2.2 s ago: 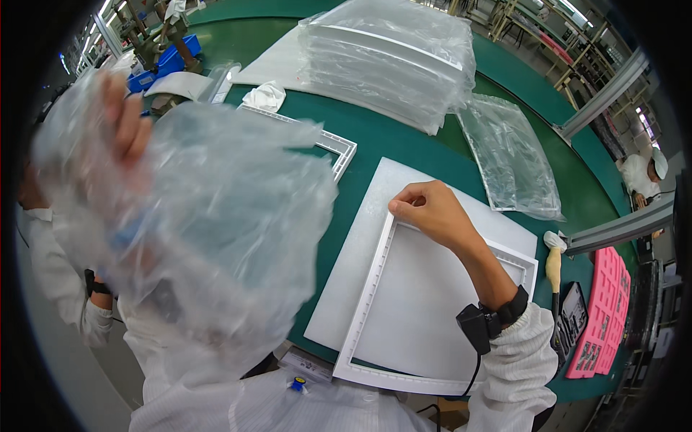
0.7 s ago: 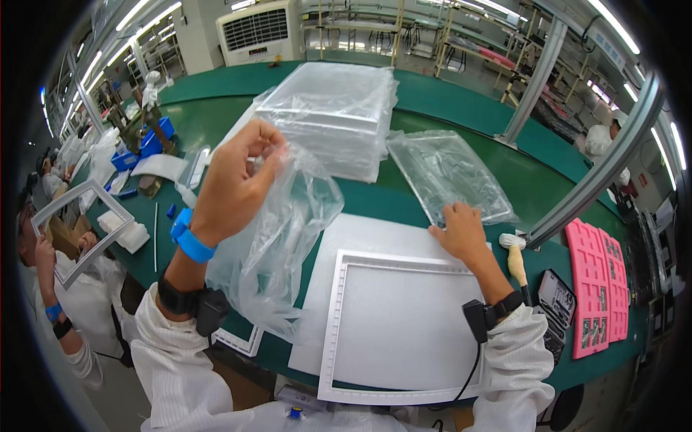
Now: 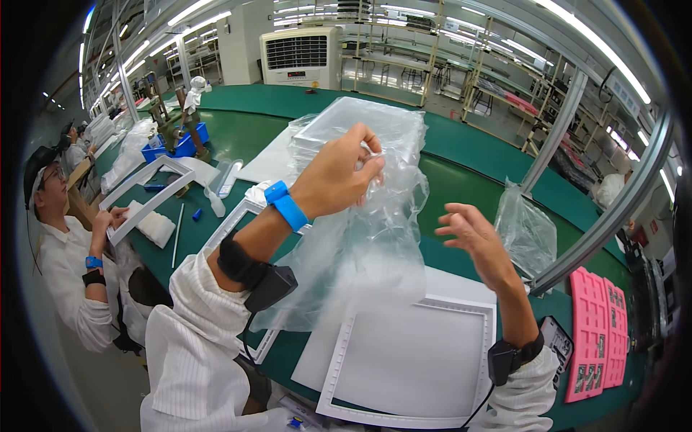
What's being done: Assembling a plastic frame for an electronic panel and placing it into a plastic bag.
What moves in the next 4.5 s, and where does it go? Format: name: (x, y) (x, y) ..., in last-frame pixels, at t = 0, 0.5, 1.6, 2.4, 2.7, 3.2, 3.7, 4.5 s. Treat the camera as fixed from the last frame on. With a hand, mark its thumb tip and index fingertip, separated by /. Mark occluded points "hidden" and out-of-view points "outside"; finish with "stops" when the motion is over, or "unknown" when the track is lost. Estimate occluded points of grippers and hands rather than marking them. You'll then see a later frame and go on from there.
clear plastic bag: (362, 243) (390, 208) (467, 241) (482, 265) (489, 274) (477, 274) (460, 290) (476, 228)
left hand: (381, 162)/(374, 155) (389, 112)/(402, 112) (402, 145)/(423, 151) (422, 195)/(418, 178) (426, 231)/(440, 219) (427, 214)/(434, 203) (377, 213)/(385, 219) (383, 220)/(391, 209)
right hand: (452, 220)/(447, 212) (449, 211)/(449, 218) (544, 197)/(554, 203) (569, 178)/(566, 178) (567, 179)/(565, 180) (562, 181)/(558, 182) (546, 205)/(546, 210) (493, 333)/(512, 313)

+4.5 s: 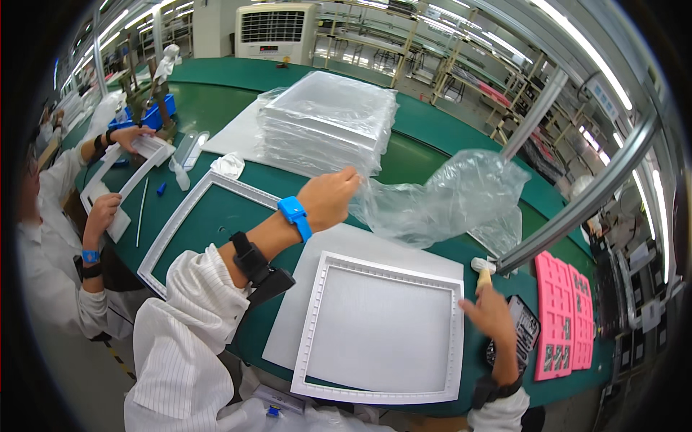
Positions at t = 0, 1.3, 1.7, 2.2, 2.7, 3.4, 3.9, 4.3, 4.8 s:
clear plastic bag: (443, 203) (449, 220) (434, 211) (428, 201) (437, 209) (467, 206) (482, 209) (521, 213) (537, 172)
white plastic panel frame: (382, 329) (382, 329) (382, 329) (382, 329) (391, 352) (421, 329) (418, 328) (461, 297) (494, 275)
left hand: (350, 192)/(358, 182) (380, 194)/(427, 165) (357, 193)/(395, 163) (366, 207)/(404, 184) (372, 218)/(412, 191) (410, 203)/(470, 168) (424, 180)/(491, 157) (421, 220)/(507, 197) (425, 239)/(496, 228)
right hand: (460, 308)/(477, 289) (442, 313)/(455, 294) (425, 252)/(438, 252) (469, 267)/(469, 243) (460, 368)/(464, 375) (478, 380)/(471, 380) (470, 382)/(463, 380) (487, 370)/(481, 365) (512, 352)/(506, 352)

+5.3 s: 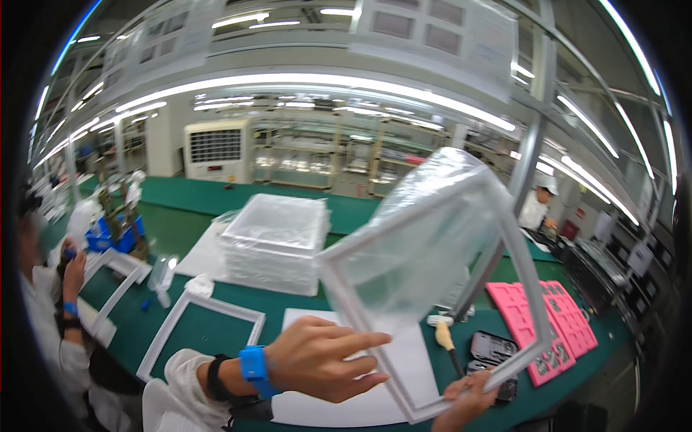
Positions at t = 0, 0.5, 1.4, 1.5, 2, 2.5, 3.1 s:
clear plastic bag: (416, 232) (367, 206) (442, 223) (440, 215) (474, 258) (442, 242) (423, 248)
white plastic panel frame: (438, 292) (419, 295) (453, 275) (451, 270) (473, 269) (445, 252) (421, 275)
left hand: (381, 371)/(367, 359) (400, 231)/(395, 214) (400, 321)/(396, 295) (385, 308)/(382, 296) (390, 377)/(393, 371) (450, 378)/(448, 331) (422, 280)/(420, 272)
right hand: (485, 369)/(478, 374) (451, 377)/(471, 368) (490, 371)/(466, 382) (493, 370)/(468, 381) (499, 364)/(490, 363) (446, 351)/(458, 351) (375, 337)/(395, 342)

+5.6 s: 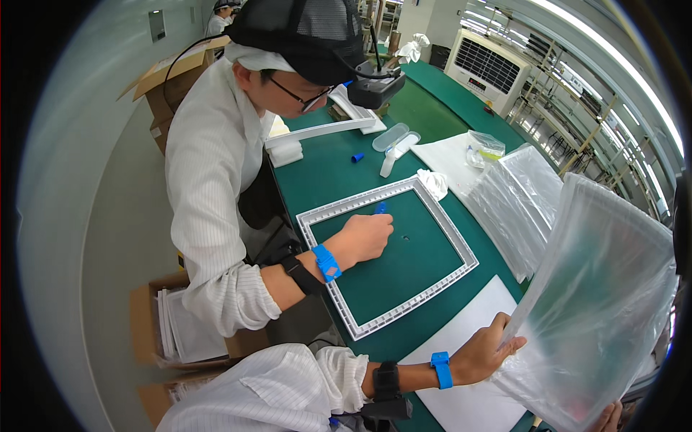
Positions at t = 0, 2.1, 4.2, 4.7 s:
clear plastic bag: (592, 302) (540, 312) stops
white plastic panel frame: (592, 302) (540, 312) stops
left hand: (524, 338)/(510, 334) (457, 269)/(442, 260) (508, 363)/(499, 348) (507, 366)/(497, 351)

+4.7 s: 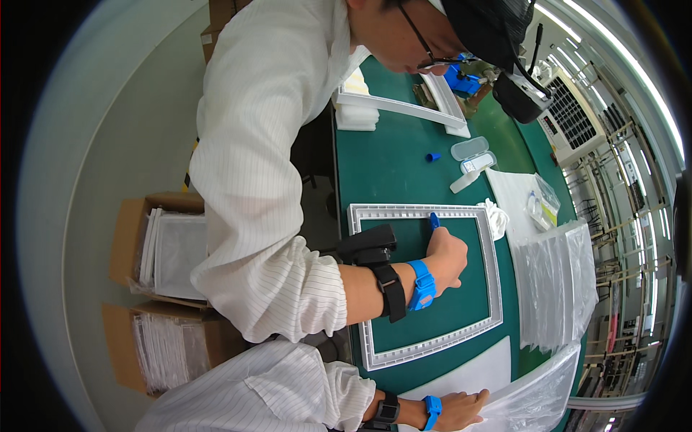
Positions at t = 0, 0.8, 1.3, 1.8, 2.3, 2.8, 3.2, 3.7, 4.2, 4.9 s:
clear plastic bag: (534, 394) (567, 398) (613, 307) (590, 270) (582, 270) stops
white plastic panel frame: (534, 394) (567, 398) (613, 307) (590, 270) (582, 270) stops
left hand: (481, 423)/(479, 405) (482, 417)/(479, 399) outside/(446, 427) (436, 428)/(440, 427) (434, 429)/(439, 427) (436, 429)/(437, 426) (437, 429)/(438, 426) (434, 428)/(433, 424) (425, 429)/(438, 426) (429, 425)/(432, 422)

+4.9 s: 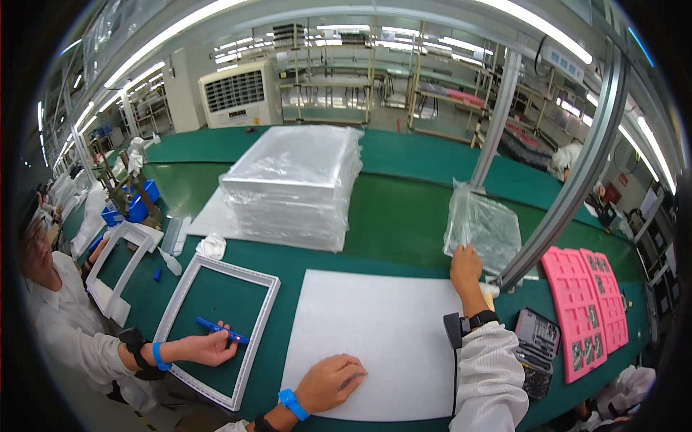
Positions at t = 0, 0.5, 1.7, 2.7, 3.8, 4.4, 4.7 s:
clear plastic bag: (483, 229) (464, 215) (395, 342) (384, 323) (437, 226) (411, 235) (408, 235)
thin white rectangular trim: (483, 232) (470, 218) (400, 351) (387, 328) (338, 337) (334, 333) (342, 338)
left hand: (361, 380)/(362, 375) (365, 381)/(368, 371) (329, 368)/(349, 362) (320, 354)/(326, 355) (296, 380)/(301, 381) (299, 383)/(304, 384) (304, 383)/(310, 384)
right hand: (458, 258)/(461, 252) (463, 229)/(463, 225) (452, 273)/(454, 277) (479, 254)/(475, 266) (427, 198)/(429, 188) (356, 255)/(346, 247) (358, 252)/(346, 244)

